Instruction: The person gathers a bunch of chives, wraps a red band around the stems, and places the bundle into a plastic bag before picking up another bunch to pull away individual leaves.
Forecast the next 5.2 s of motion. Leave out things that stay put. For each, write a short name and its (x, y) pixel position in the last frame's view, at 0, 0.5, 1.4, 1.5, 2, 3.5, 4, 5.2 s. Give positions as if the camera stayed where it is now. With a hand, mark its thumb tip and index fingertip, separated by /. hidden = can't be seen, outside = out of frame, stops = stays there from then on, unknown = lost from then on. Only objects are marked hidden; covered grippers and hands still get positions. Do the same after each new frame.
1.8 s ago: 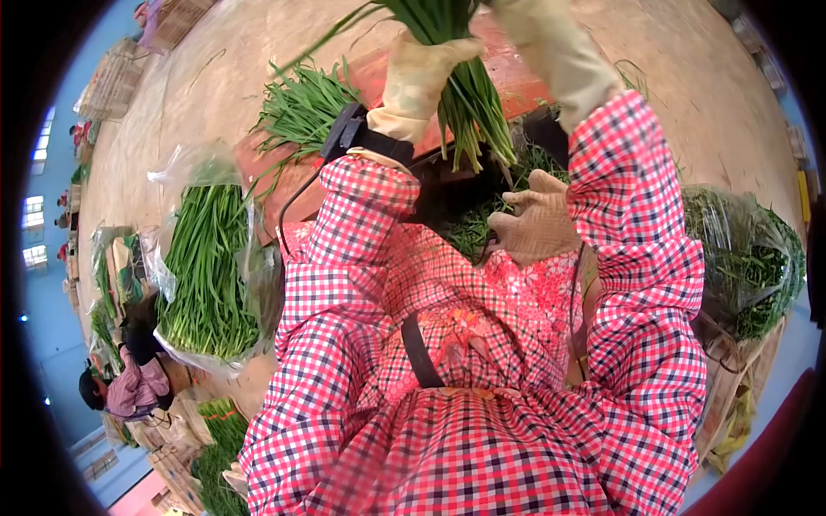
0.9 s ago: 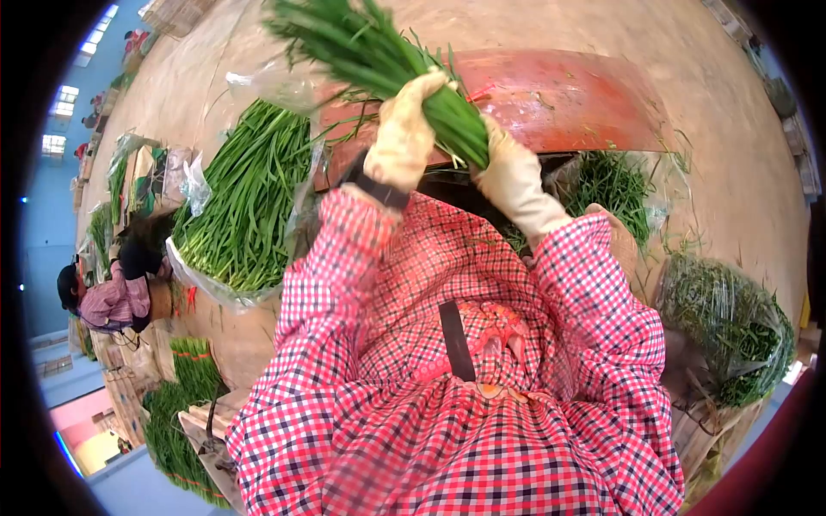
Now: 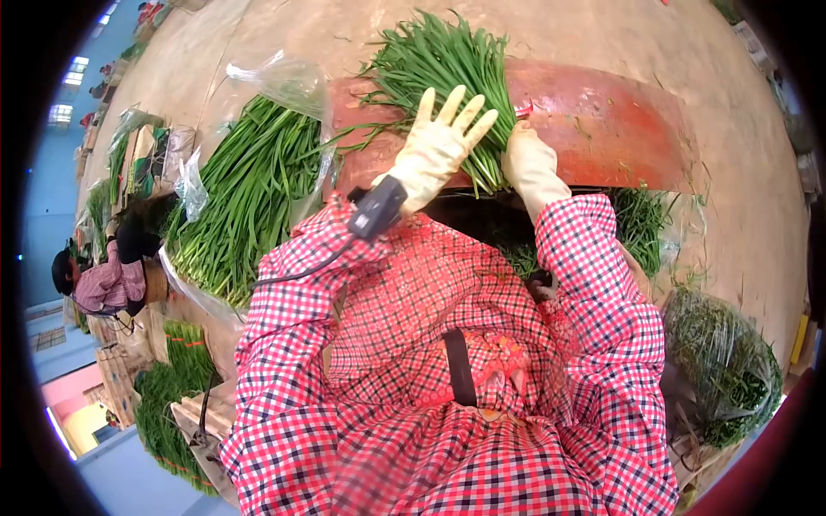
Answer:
bunch of green chives: (475, 90) (468, 105) (479, 109) (478, 108) (477, 108) (476, 109) (474, 112) (472, 117)
left hand: (455, 137)/(492, 110) (455, 134)/(507, 112) (446, 133)/(512, 112) (445, 133)/(510, 111) (451, 132)/(512, 110) (449, 134)/(472, 125) (438, 145)/(451, 137) (435, 163)/(443, 157)
right hand: (514, 147)/(525, 131) (524, 145)/(536, 138) (542, 135)/(529, 132) (573, 137)/(555, 131) (527, 145)/(534, 130) (505, 137)/(505, 116) unknown

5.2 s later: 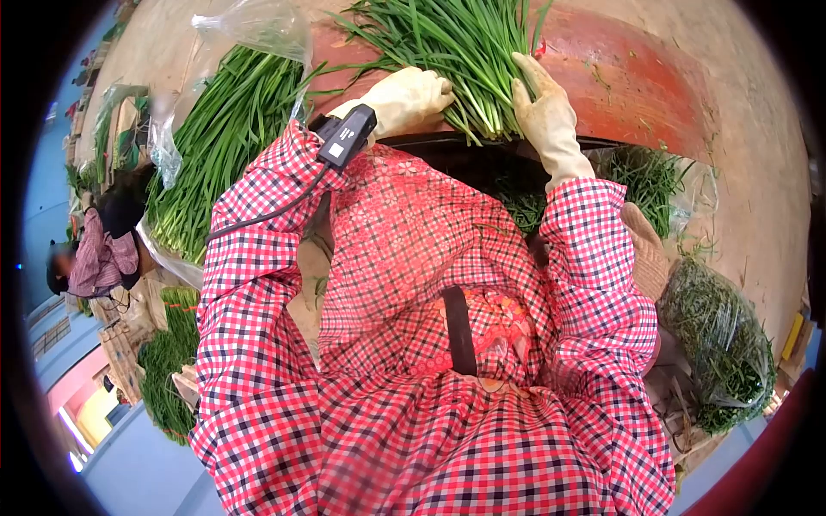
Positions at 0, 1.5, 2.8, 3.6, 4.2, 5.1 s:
bunch of green chives: (475, 58) (491, 45) outside stops
bunch of green chives: hidden hidden hidden (253, 57) (222, 102) (239, 69)
left hand: (433, 104)/(442, 98) (477, 54)/(483, 42) (244, 64)/(224, 68) (261, 60)/(238, 71) (274, 73)/(256, 74) (206, 40)/(219, 43)
right hand: (515, 83)/(516, 57) (512, 115)/(516, 106) (269, 1)/outside (297, 27)/(299, 30) (275, 48)/(245, 30) (276, 49)/(271, 43)

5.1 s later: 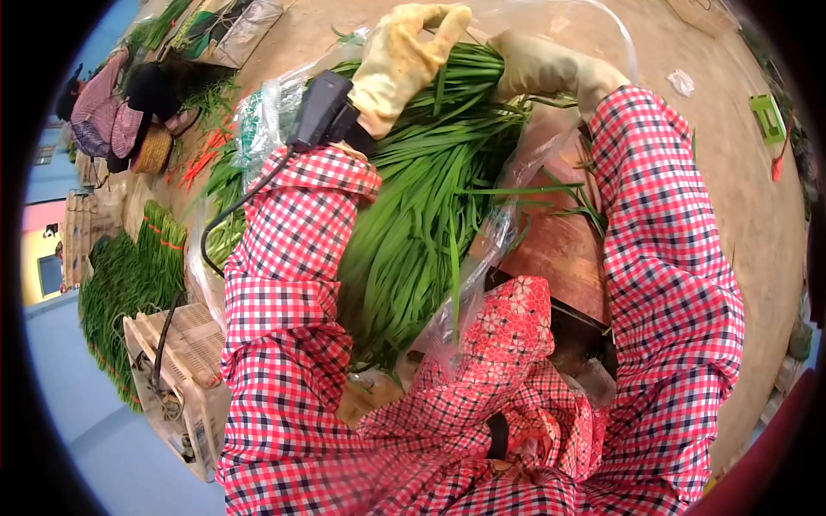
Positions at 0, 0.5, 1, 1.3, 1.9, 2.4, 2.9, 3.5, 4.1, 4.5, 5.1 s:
bunch of green chives: (452, 77) (442, 99) (437, 117) (435, 111) (407, 114) (442, 140) (450, 154) (408, 164) stops
left hand: (474, 16)/(464, 26) (455, 29)/(441, 49) (478, 37)/(461, 45) (482, 19)/(449, 17) (528, 285)/(481, 217) (453, 183)/(454, 158) (474, 210)/(458, 170) (453, 182)/(478, 176) (440, 174)/(449, 169) (443, 181)/(453, 170) (448, 199)/(451, 176)
right hand: (500, 90)/(489, 73) (505, 107)/(501, 96) (510, 130)/(511, 125) (509, 129)/(505, 126) (507, 136)/(499, 130) (452, 202)/(457, 190) (510, 177)/(513, 165) (478, 216)/(469, 202) (617, 111)/(605, 88) (492, 187)/(492, 180) (484, 185)/(484, 145)

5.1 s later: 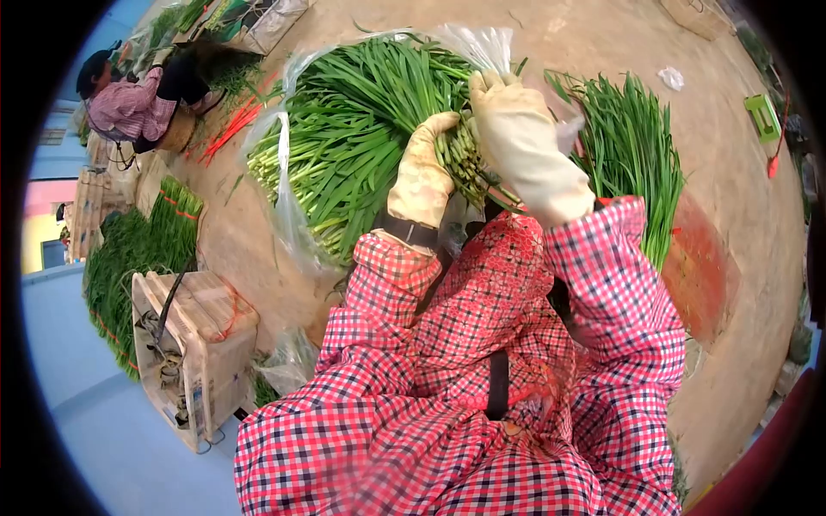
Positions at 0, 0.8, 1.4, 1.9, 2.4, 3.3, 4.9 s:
bunch of green chives: (416, 103) (398, 120) (235, 83) outside (716, 307) (806, 294) (780, 280)
left hand: (451, 130)/(454, 113) (406, 132)/(434, 130) (189, 144)/(284, 43) (463, 71)/(484, 61) (647, 381)/(658, 340) (768, 339)/(778, 314) (754, 306)/(762, 281)
right hand: (480, 110)/(479, 80) (494, 95)/(490, 96) (507, 96)/(509, 99) (561, 169)/(529, 133) (715, 344)/(710, 297) (791, 318)/(796, 307) (786, 268)/(789, 261)

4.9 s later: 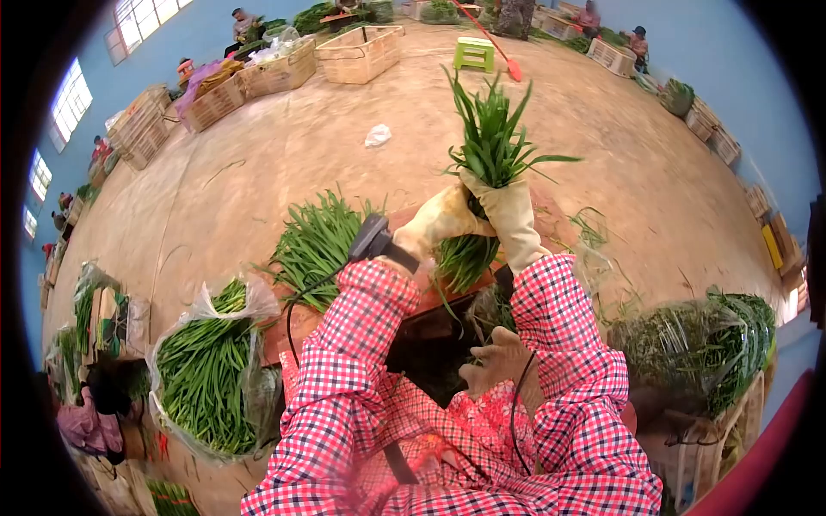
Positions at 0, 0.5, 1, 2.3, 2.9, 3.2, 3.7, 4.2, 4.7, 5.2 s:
bunch of green chives: (484, 181) (490, 244) (499, 294) (466, 294) (502, 332) (477, 343) (471, 334) (474, 333) (499, 332) (512, 315)
single long chive leaf: hidden hidden hidden (660, 210) (582, 280) (532, 295) (529, 279) (591, 278) (675, 311) (639, 291)
left hand: (493, 227)/(485, 202) (495, 262)/(491, 245) (510, 292)/(508, 277) (478, 323)/(475, 309) (522, 371)/(535, 349) (503, 375)/(511, 354) (491, 355)/(503, 347) (498, 330)/(505, 330) (502, 324)/(523, 319) (533, 340)/(540, 319)
right hand: (464, 172)/(469, 161) (504, 261)/(519, 218) (546, 271)/(545, 232) unknown

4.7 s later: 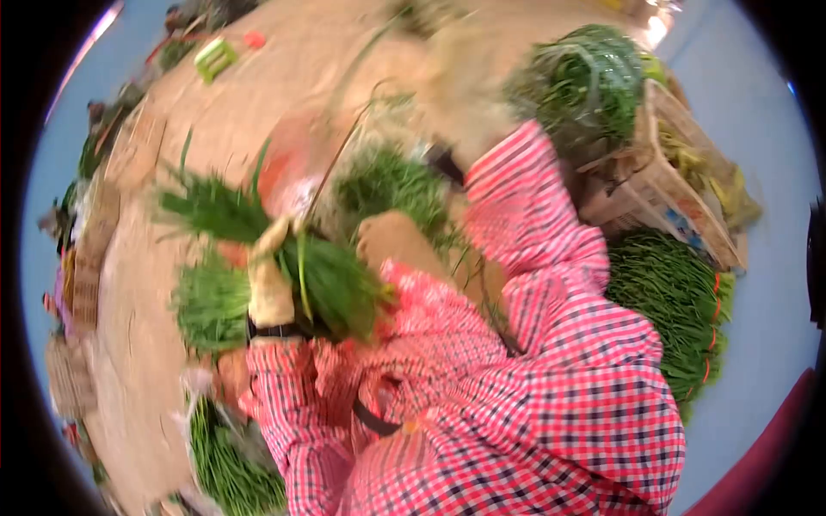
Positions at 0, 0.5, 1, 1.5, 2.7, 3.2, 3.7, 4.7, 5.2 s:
bunch of green chives: (277, 245) (238, 232) (248, 226) (253, 225) (252, 235) (237, 233) (200, 153) (223, 173) (209, 205)
single long chive leaf: (342, 90) (405, 103) hidden hidden hidden hidden hidden hidden hidden
left hand: (269, 238)/(288, 219) (263, 232)/(262, 212) (296, 216)/(286, 211) (298, 227)/(282, 224) (243, 228)/(260, 207) (252, 219)/(260, 216) (216, 167)/(213, 155) (203, 150)/(201, 154) (144, 151)/(149, 153)
right hand: outside (425, 10)/(425, 2) (193, 197)/(188, 160) (198, 177)/(208, 167) (224, 237)/(207, 223) (313, 155)/(305, 133) (169, 183)/(168, 156) (167, 158)/(173, 134) (263, 240)/(265, 157)

